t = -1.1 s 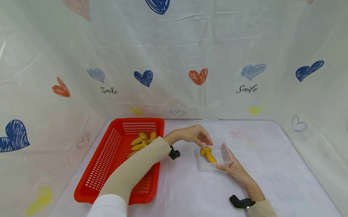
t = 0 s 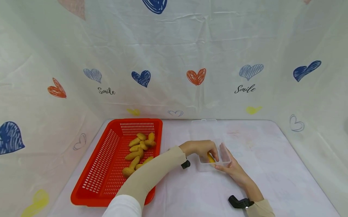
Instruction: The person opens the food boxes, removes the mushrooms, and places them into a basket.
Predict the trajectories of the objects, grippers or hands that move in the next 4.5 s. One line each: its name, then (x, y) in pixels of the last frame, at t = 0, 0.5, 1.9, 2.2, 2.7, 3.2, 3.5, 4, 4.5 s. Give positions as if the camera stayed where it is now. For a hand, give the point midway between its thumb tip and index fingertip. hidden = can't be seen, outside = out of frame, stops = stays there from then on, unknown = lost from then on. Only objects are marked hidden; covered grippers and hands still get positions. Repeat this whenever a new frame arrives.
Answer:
yellow mushroom: (209, 157) (210, 158) (215, 150) (207, 145) (179, 136) (146, 131) (135, 131) (127, 135) (126, 138)
left hand: (212, 164) (212, 165) (222, 152) (215, 145) (186, 133) (150, 127) (136, 127) (128, 130) (127, 133)

